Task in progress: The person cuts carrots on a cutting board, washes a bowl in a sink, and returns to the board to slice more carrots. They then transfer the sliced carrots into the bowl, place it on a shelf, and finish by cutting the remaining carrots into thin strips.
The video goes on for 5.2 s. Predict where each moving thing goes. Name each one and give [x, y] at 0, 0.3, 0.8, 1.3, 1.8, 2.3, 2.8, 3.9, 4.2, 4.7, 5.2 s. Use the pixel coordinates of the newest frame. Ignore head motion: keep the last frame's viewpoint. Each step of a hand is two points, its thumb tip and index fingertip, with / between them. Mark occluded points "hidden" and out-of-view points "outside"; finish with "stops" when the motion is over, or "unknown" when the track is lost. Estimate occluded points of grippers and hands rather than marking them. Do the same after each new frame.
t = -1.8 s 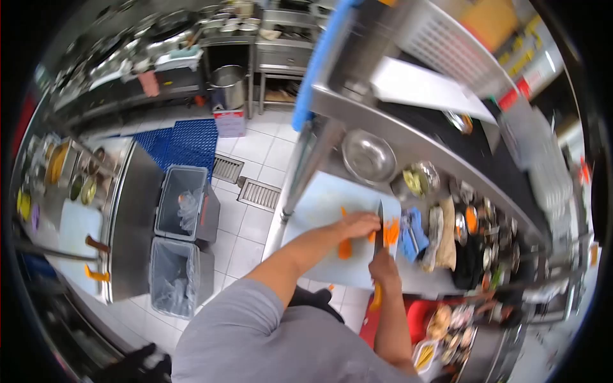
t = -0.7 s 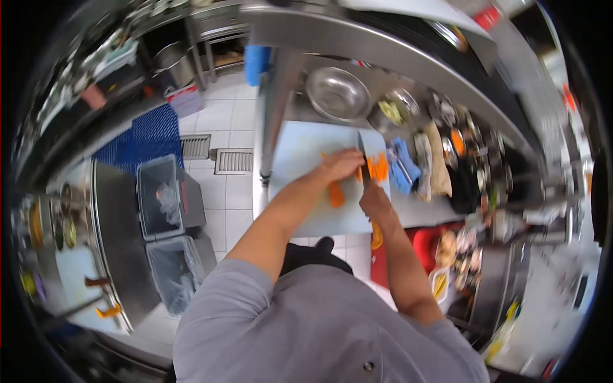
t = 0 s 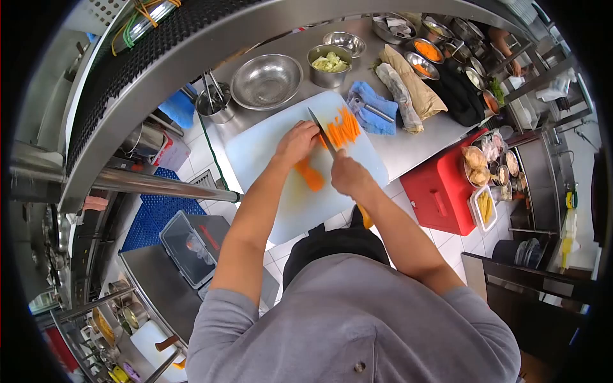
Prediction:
chef's knife with orange handle: [334, 154] [333, 154] [327, 147] [326, 145] [348, 155] [336, 157] [337, 156] [325, 152] [323, 150] [320, 150] [320, 155]
carrot slab: hidden hidden hidden hidden [303, 163] [319, 149] [323, 148] [315, 144] [313, 143] [310, 138] [308, 139]
left hand: [316, 135]/[317, 132] [314, 132]/[315, 129] [310, 132]/[312, 128] [307, 132]/[309, 126] [307, 146]/[309, 141] [313, 150]/[316, 143] [318, 146]/[318, 143] [310, 144]/[311, 140] [305, 140]/[307, 136] stops
right hand: [338, 166]/[341, 159] [336, 165]/[340, 158] [331, 161]/[335, 150] [331, 158]/[337, 150] [354, 165]/[357, 159] [345, 167]/[345, 161] [348, 169]/[348, 166] [333, 168]/[336, 159] [329, 165]/[333, 155] [327, 166]/[332, 153] [326, 164]/[330, 158]

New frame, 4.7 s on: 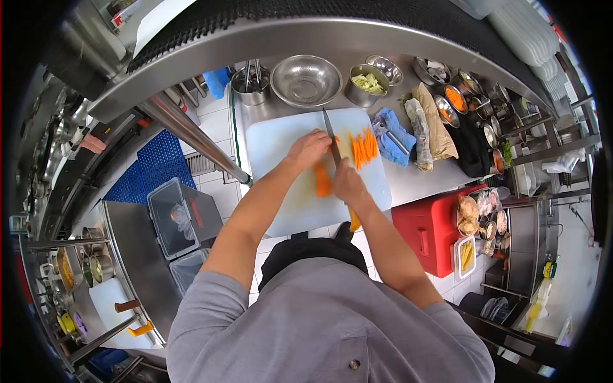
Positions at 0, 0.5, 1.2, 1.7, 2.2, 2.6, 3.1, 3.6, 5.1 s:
chef's knife with orange handle: [337, 160] [337, 164] [351, 177] [356, 172] [352, 174] [346, 173] [344, 172] [340, 165] [335, 161]
carrot slab: [321, 178] [321, 178] [320, 180] [336, 152] [336, 158] [336, 156] [331, 156] [328, 156] [326, 148]
left hand: [326, 146]/[328, 142] [325, 143]/[327, 140] [317, 178]/[320, 173] [328, 156]/[331, 145] [332, 154]/[334, 150] [329, 152]/[330, 150] [326, 149]/[326, 147] [322, 148]/[323, 144] [320, 144]/[322, 140]
right hand: [340, 176]/[346, 166] [340, 174]/[345, 170] [355, 183]/[361, 179] [358, 184]/[362, 182] [357, 182]/[360, 180] [351, 185]/[354, 181] [349, 183]/[352, 175] [345, 180]/[349, 174] [340, 178]/[343, 169]

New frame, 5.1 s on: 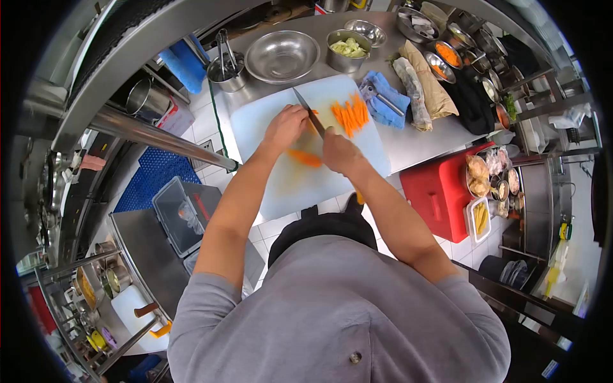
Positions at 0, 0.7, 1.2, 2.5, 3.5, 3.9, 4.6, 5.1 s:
chef's knife with orange handle: [323, 133] [325, 137] [352, 141] [343, 141] [333, 137] [333, 145] [326, 138] [327, 143]
carrot slab: [306, 158] [310, 158] [329, 126] [325, 130] [321, 128] [317, 125] [314, 120] [312, 120]
left hand: [305, 117]/[306, 113] [300, 141]/[300, 134] [316, 131]/[320, 126] [317, 124]/[318, 122] [313, 126]/[314, 123] [310, 120]/[310, 118] [306, 122]/[307, 118] [304, 119]/[305, 117]
right hand: [331, 149]/[334, 140] [332, 146]/[336, 141] [359, 152]/[363, 147] [354, 152]/[356, 147] [340, 150]/[342, 142] [338, 154]/[342, 143] [333, 155]/[338, 144] [333, 155]/[336, 144]

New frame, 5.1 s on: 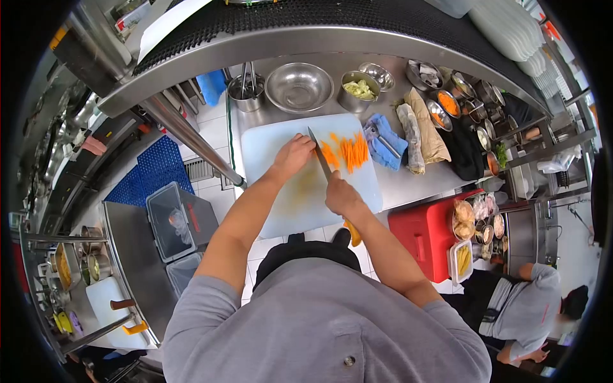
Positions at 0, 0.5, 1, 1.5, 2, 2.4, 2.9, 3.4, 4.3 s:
chef's knife with orange handle: [329, 175] [325, 165] [323, 167] [377, 190] [376, 184] [375, 175] [364, 169] [428, 153] [489, 140]
pile of thin carrot strips: [352, 151] [352, 151] [352, 151] [352, 151] [341, 153] [336, 154] [330, 146] [384, 131] [449, 119]
left hand: [310, 150]/[312, 148] [309, 149]/[309, 148] [307, 148]/[309, 146] [338, 168]/[345, 159] [337, 147]/[325, 135] [337, 143]/[323, 131] [335, 143]/[327, 131] [385, 130]/[378, 119] [444, 110]/[439, 105]
right hand: [332, 186]/[336, 177] [332, 181]/[335, 170] [328, 179]/[332, 172] [380, 199]/[383, 188] [373, 194]/[373, 182] [373, 186]/[372, 179] [354, 181]/[353, 184] [414, 162]/[411, 165] [477, 138]/[472, 141]

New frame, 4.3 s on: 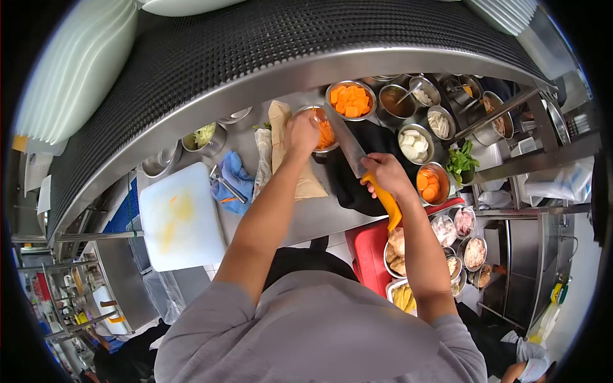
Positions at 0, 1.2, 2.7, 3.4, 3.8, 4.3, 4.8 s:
chef's knife with orange handle: [362, 168] [291, 233] [197, 219] stops
pile of thin carrot strips: [323, 132] [295, 140] [316, 133] [363, 58] hidden hidden hidden
small steel bowl of carrot strips: [318, 129] [318, 129] [313, 130] [358, 58] hidden hidden hidden
black apron: [364, 172] [364, 172] [376, 166] [393, 225] [463, 282] [488, 312] [452, 304]
left hand: [315, 119]/[312, 113] [230, 203]/[228, 198] [301, 112]/[292, 106] [344, 44]/[344, 47] [343, 38]/[344, 38] [377, 229]/[388, 225] [379, 263]/[398, 217]
right hand: [364, 158]/[361, 162] [298, 242]/[301, 247] [359, 196]/[376, 158] [417, 251]/[423, 236] [487, 301]/[478, 299] [493, 312]/[497, 304] [454, 296]/[467, 286]

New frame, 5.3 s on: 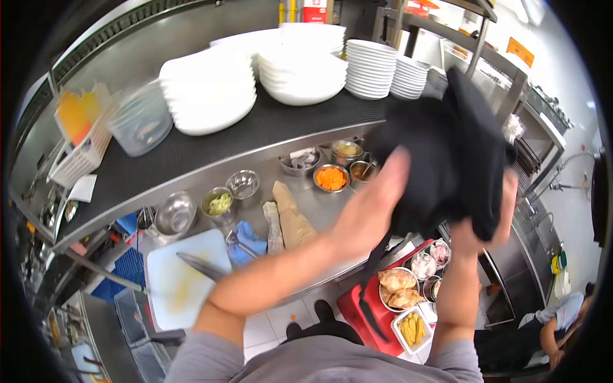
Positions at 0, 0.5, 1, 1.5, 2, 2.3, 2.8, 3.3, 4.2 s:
black apron: [445, 163] [393, 96] [342, 50] hidden hidden hidden hidden hidden hidden

